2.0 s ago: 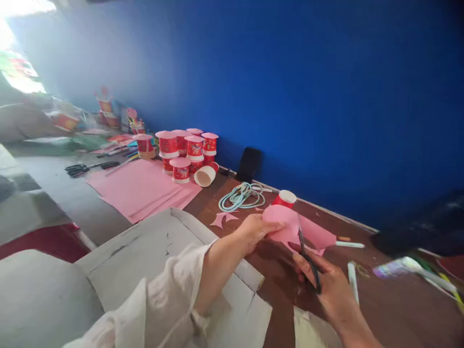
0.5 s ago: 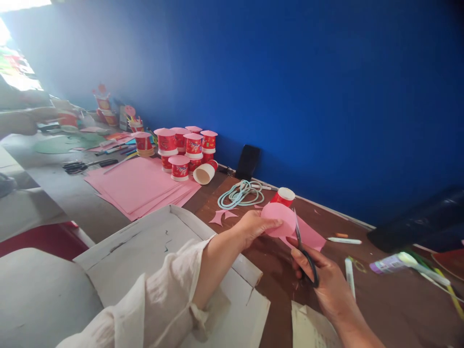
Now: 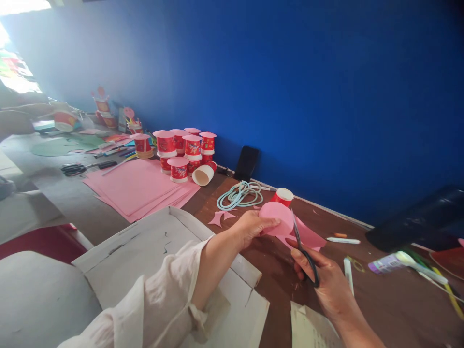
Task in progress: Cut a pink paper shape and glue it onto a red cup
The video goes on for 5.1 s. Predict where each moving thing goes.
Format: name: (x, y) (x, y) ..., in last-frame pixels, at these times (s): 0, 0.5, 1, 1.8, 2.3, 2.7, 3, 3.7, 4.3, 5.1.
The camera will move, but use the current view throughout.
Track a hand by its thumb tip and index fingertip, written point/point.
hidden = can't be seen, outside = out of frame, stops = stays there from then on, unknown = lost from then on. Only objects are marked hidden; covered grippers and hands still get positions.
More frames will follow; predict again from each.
pink paper circle: (276, 219) (275, 217) (277, 218) (277, 218) (278, 219) (279, 219) (278, 219) (279, 219) (280, 220) (291, 237)
black-handled scissors: (302, 248) (300, 249) (301, 247) (301, 249) (303, 247) (303, 247) (301, 248) (305, 248) (328, 245) (329, 247)
large jagged pink paper offcut: (310, 239) (311, 241) (306, 240) (283, 237) (283, 241) (284, 243) (283, 241) (288, 237) (300, 245) (311, 246)
right hand: (292, 249)/(286, 242) (291, 249)/(285, 245) (292, 249)/(287, 242) (292, 249)/(287, 243) (293, 248)/(288, 243) (293, 249)/(291, 259) (293, 249)/(288, 244) (294, 249)/(289, 243) (315, 239)/(312, 237) (310, 243)/(318, 227)

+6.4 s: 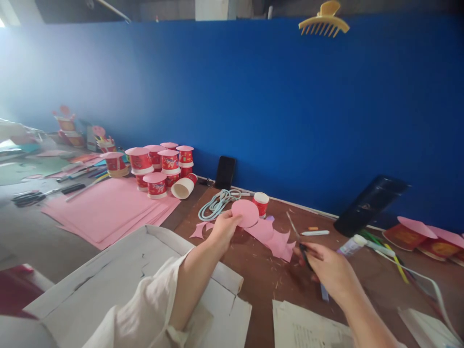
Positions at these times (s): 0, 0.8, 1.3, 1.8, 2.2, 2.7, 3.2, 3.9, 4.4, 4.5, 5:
pink paper circle: (245, 214) (241, 212) (240, 211) (256, 242) (273, 259) stops
black-handled scissors: (300, 243) (278, 260) (276, 238) (282, 238) stops
large jagged pink paper offcut: (274, 239) (274, 239) (276, 226) (277, 219) stops
white marker pen: (324, 289) (324, 289) (324, 289) (324, 289) (328, 270) (299, 247) (307, 244) (312, 245) (314, 248) (315, 248) (356, 244)
lavender marker cap: (325, 294) (325, 294) (325, 294) (325, 294) (335, 295) (286, 269) (279, 250) (286, 250) (287, 249) (287, 249) (257, 226)
left hand: (247, 216)/(246, 216) (246, 213)/(246, 212) (245, 215)/(246, 215) (253, 244)/(258, 239) (251, 224)/(246, 214) (262, 232)/(267, 230) (286, 258)/(282, 254) (279, 255)/(280, 253) (280, 253)/(273, 255) (278, 252)/(270, 254) (262, 234)/(256, 236)
right hand: (297, 248)/(296, 244) (284, 269)/(279, 262) (282, 247)/(286, 251) unknown

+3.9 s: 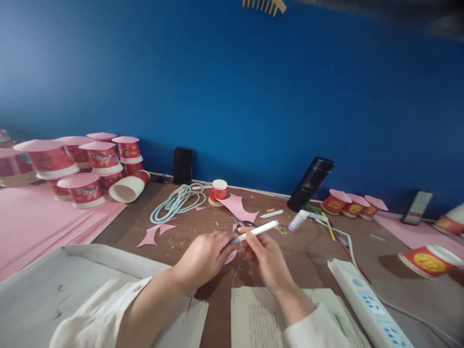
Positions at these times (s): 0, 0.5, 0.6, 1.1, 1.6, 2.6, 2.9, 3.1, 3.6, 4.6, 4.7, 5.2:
white marker pen: (257, 230) (258, 234) (256, 235) (266, 232) (232, 240) (266, 236) (260, 245) (252, 251) (230, 246) (253, 239) (246, 242) (205, 252)
lavender marker cap: (236, 240) (238, 238) (238, 238) (211, 220) (211, 224) (199, 223) stops
left hand: (234, 244)/(237, 241) (235, 242)/(231, 244) (234, 241)/(229, 244) (219, 226)/(215, 230) (210, 224)/(213, 222) (200, 221)/(201, 207) (191, 215)/(194, 205) (202, 223)/(199, 222) (203, 223)/(204, 223) (203, 226)/(202, 227) (207, 226)/(207, 227) (220, 245)/(214, 231)
right hand: (247, 231)/(239, 232) (248, 230)/(239, 231) (249, 230)/(240, 230) (280, 215)/(276, 222) (251, 227)/(247, 224) (267, 231)/(266, 218) (263, 226)/(262, 218) (256, 228)/(253, 226) (250, 229)/(246, 226) (263, 233)/(272, 253) (264, 230)/(273, 244) (240, 229)/(245, 226)

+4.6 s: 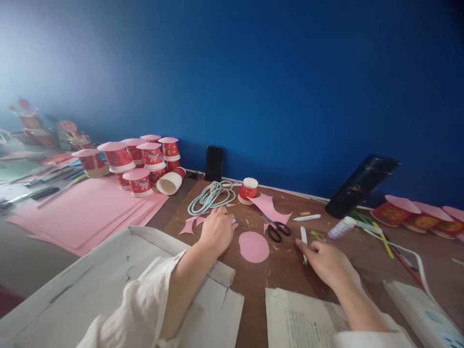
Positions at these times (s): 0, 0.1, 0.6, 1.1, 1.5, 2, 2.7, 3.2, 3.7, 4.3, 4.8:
pink paper circle: (254, 246) (254, 246) (254, 246) (252, 247) (240, 210) (230, 196) (230, 200) (233, 205) stops
black-handled scissors: (274, 226) (274, 226) (271, 227) (279, 218) (277, 220) (254, 236) (257, 231) (258, 230) stops
white marker pen: (304, 243) (300, 245) (288, 232) stops
left hand: (235, 223)/(233, 224) (239, 224)/(238, 224) (252, 244)/(245, 229) (244, 240)/(247, 233) (238, 212)/(237, 211) (230, 199)/(227, 204) (238, 205)/(238, 203) (242, 208)/(246, 204) stops
right hand: (298, 238)/(309, 260) (300, 235)/(309, 252) (272, 231)/(277, 228) (283, 226)/(277, 215) (268, 229)/(268, 215) (251, 237)/(247, 234) (250, 236)/(250, 228) (255, 236)/(251, 226) (256, 237)/(253, 227) stops

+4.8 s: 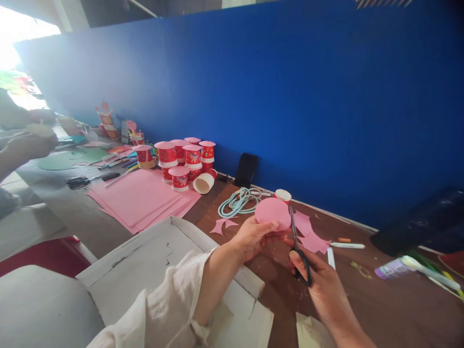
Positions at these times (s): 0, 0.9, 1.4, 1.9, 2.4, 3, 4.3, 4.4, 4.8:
pink paper circle: (273, 215) (280, 218) (279, 219) (279, 218) (280, 218) (279, 218) (280, 221) (279, 223) (275, 223)
black-handled scissors: (297, 246) (301, 245) (301, 244) (301, 245) (301, 244) (302, 245) stops
left hand: (281, 223)/(283, 218) (287, 227)/(285, 221) (287, 228)/(285, 222) (287, 228)/(285, 223) (287, 227)/(285, 224) (284, 228)/(281, 226) (277, 221)/(271, 221) (277, 222)/(271, 220) (275, 219)/(273, 216)
right hand: (291, 254)/(286, 242) (295, 253)/(289, 241) (294, 253)/(289, 240) (293, 252)/(288, 247) (293, 251)/(288, 242) (295, 249)/(291, 239) (299, 250)/(295, 247) (299, 250)/(295, 250) (298, 251)/(294, 243)

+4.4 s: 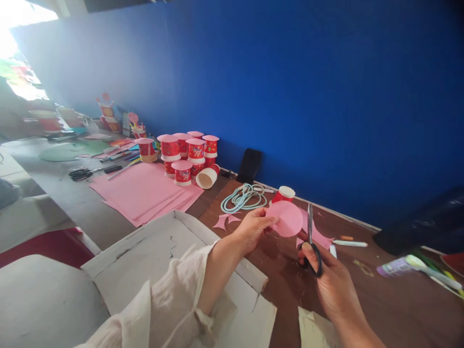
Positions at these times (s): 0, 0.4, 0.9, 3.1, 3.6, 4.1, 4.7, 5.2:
pink paper circle: (285, 218) (280, 219) (286, 227) (280, 247) (287, 246) (284, 234) (279, 233) (284, 219)
black-handled scissors: (311, 242) (310, 242) (355, 242) hidden hidden hidden hidden (357, 274)
white marker pen: (334, 251) (334, 251) (334, 251) hidden (355, 253) (327, 249) (305, 236) (305, 236)
left hand: (283, 217)/(276, 216) (282, 214)/(278, 211) (288, 222)/(281, 219) (270, 238)/(270, 228) (278, 248)/(277, 240) (276, 238)/(274, 233) (274, 235)/(271, 229) (279, 224)/(274, 225)
right hand: (304, 246)/(299, 246) (303, 246)/(298, 239) (338, 247)/(349, 238) unknown

